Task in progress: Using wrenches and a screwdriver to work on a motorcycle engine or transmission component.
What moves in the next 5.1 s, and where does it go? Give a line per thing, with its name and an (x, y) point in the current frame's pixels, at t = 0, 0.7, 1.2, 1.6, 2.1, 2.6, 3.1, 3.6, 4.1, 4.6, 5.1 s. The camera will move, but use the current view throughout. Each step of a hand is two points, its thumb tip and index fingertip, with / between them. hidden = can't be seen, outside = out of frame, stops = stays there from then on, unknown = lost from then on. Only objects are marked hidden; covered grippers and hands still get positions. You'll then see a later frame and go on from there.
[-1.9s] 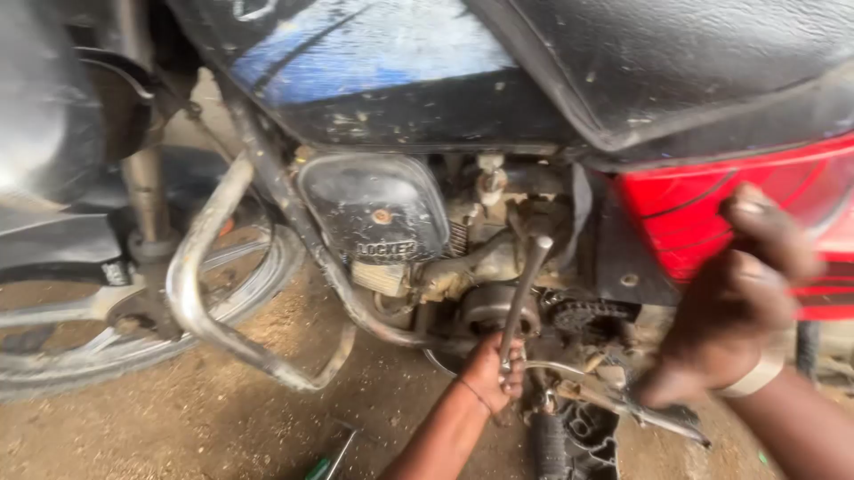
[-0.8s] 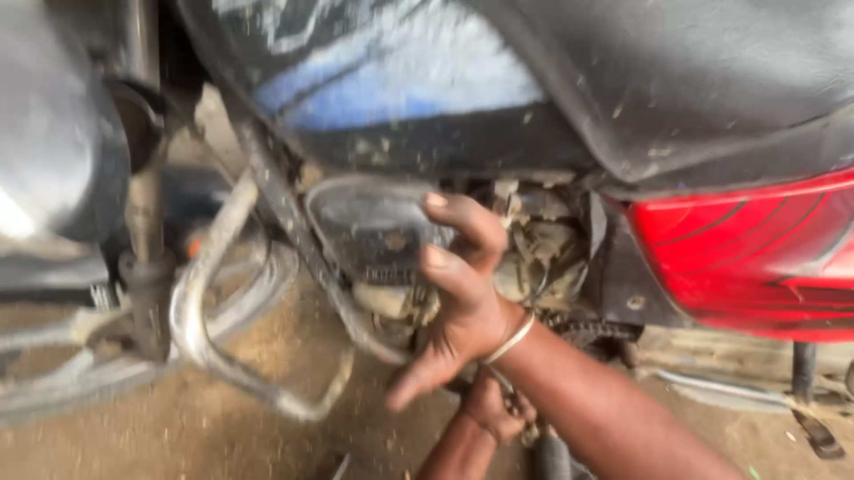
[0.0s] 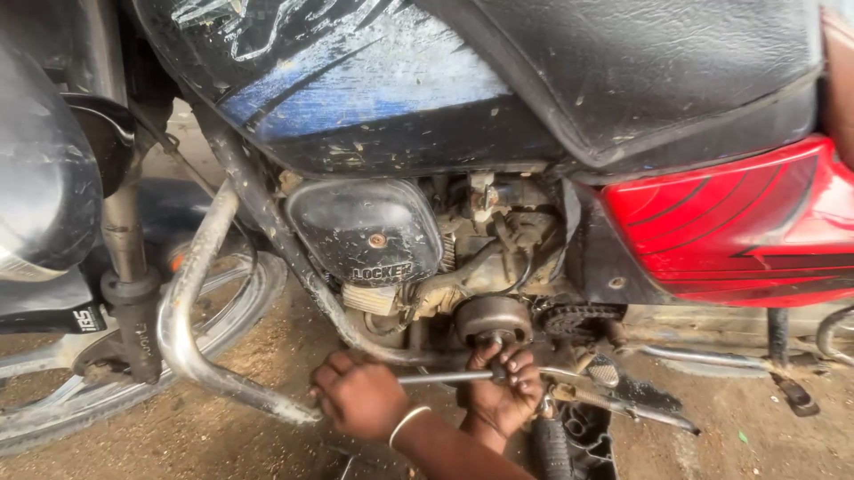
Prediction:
long steel socket wrench: (416, 379) (523, 376) (598, 375) (586, 382) (585, 388) (414, 371) (425, 372) (603, 380) (576, 385) (567, 345) (399, 380)
left hand: (496, 343)/(498, 362) (518, 353)/(522, 364) (516, 344)/(511, 365) (504, 342)/(504, 357) (499, 337)/(492, 344) (480, 347)/(503, 353) (491, 370)/(513, 385) (507, 349)/(514, 358) (495, 339)/(504, 348) (480, 342)/(504, 348) (471, 353)/(494, 358)
right hand: (320, 388)/(324, 381) (495, 325)/(484, 326) (735, 380)/(675, 371) (685, 401)/(656, 385) (633, 387)/(621, 383) (421, 394)/(402, 361) (441, 399)/(435, 380) (625, 368)/(615, 370) (590, 377)/(586, 376) (576, 342)/(587, 318) (397, 394)/(377, 376)

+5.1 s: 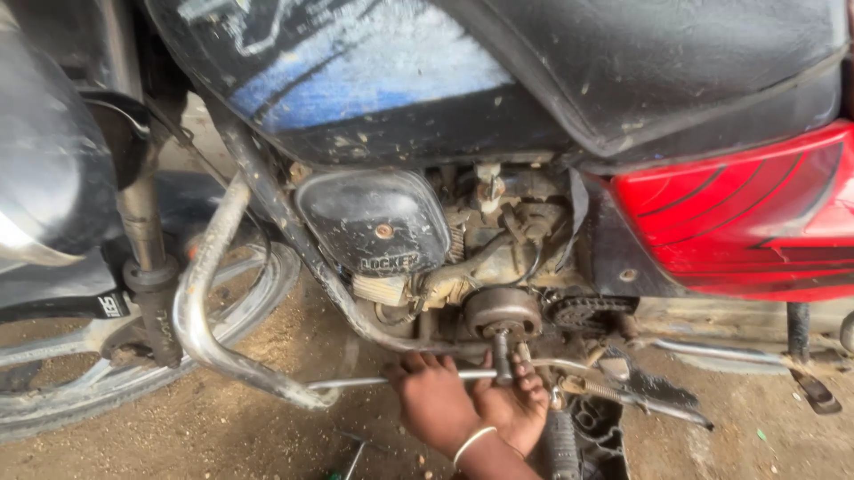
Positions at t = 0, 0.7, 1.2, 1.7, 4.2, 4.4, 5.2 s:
long steel socket wrench: (414, 379) (610, 381) (597, 389) hidden outside stops
left hand: (488, 352)/(512, 358) (521, 334)/(526, 346) (515, 330)/(521, 345) (495, 337)/(509, 337) (501, 323)/(506, 333) (495, 326)/(508, 332) (493, 323)/(507, 329)
right hand: (411, 393)/(391, 374) (627, 367)/(623, 366) (584, 372)/(585, 365) (510, 354)/(513, 317) unknown

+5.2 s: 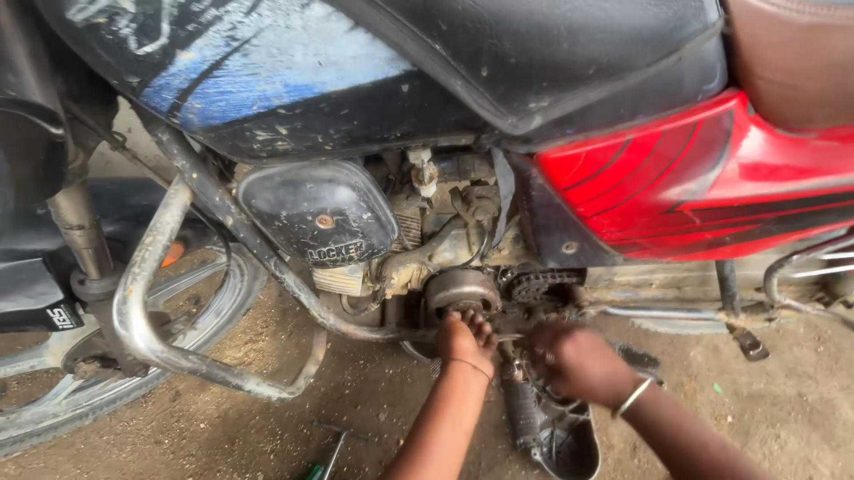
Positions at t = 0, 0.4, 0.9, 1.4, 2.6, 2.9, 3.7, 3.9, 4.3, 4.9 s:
right hand: (530, 362)/(523, 357) (538, 367)/(527, 357) (549, 377)/(537, 365) (549, 372)/(538, 363) (560, 376)/(550, 365) (562, 377)/(552, 369) (570, 375)/(553, 363) (570, 376)/(555, 362) (554, 377)/(543, 367) (566, 371)/(552, 362)

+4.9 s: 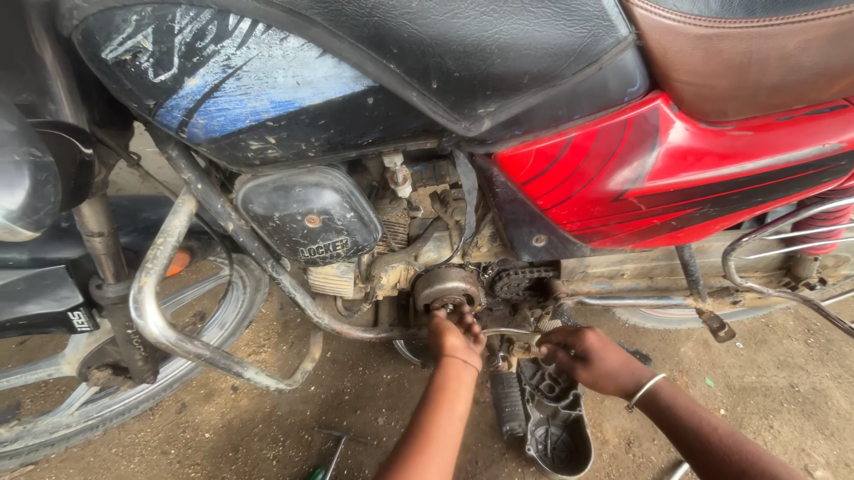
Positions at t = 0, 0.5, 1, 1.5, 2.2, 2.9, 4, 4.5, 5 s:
short steel puller bolt: (450, 309) (449, 311) (454, 309) hidden hidden hidden (408, 298) hidden hidden
left hand: (441, 310)/(461, 313) (442, 306)/(455, 314) (450, 305)/(456, 309) (440, 314)/(450, 318) (434, 299)/(442, 306) (467, 272)/(442, 297) (418, 301)/(417, 306) unknown
right hand: (543, 354)/(533, 348) (544, 357)/(533, 349) (491, 338)/(480, 334) (469, 300)/(460, 309) (462, 302)/(454, 309) (469, 308)/(459, 311) (465, 291)/(455, 305) (463, 305)/(471, 306) (476, 293)/(470, 300)

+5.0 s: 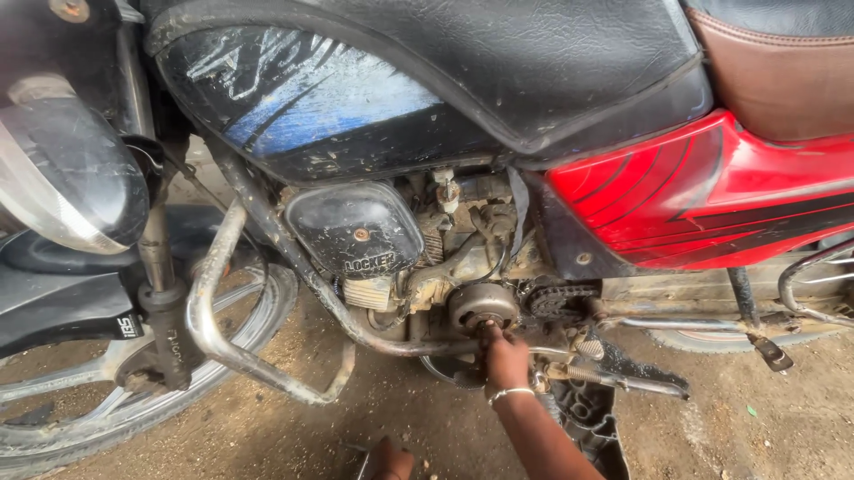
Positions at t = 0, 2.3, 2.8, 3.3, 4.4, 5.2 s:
green-handled screwdriver: outside outside outside hidden hidden (524, 402)
right hand: (491, 324)/(483, 331) (480, 328)/(489, 327) (481, 326)/(490, 333) (471, 335)/(485, 330) (474, 444)/(470, 420) (541, 435)/(543, 429)

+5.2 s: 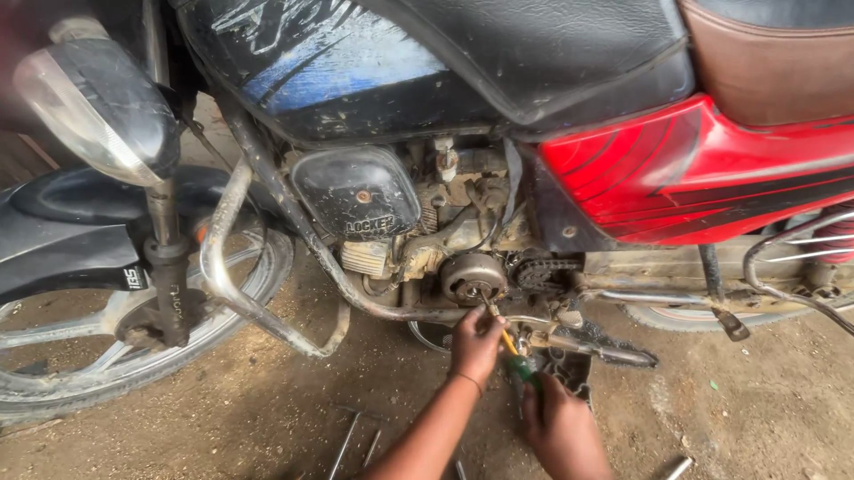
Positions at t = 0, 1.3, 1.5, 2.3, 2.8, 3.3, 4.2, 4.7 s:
green-handled screwdriver: (516, 360) (513, 353) (511, 355) (507, 355) (506, 344) (502, 349) (509, 347) (508, 341)
right hand: (532, 387)/(533, 383) (523, 379)/(525, 369) (517, 378)/(521, 360) (512, 379)/(517, 360) (511, 363)/(519, 346) (504, 366)/(512, 348) (524, 355)/(508, 358) (517, 357)/(513, 353)

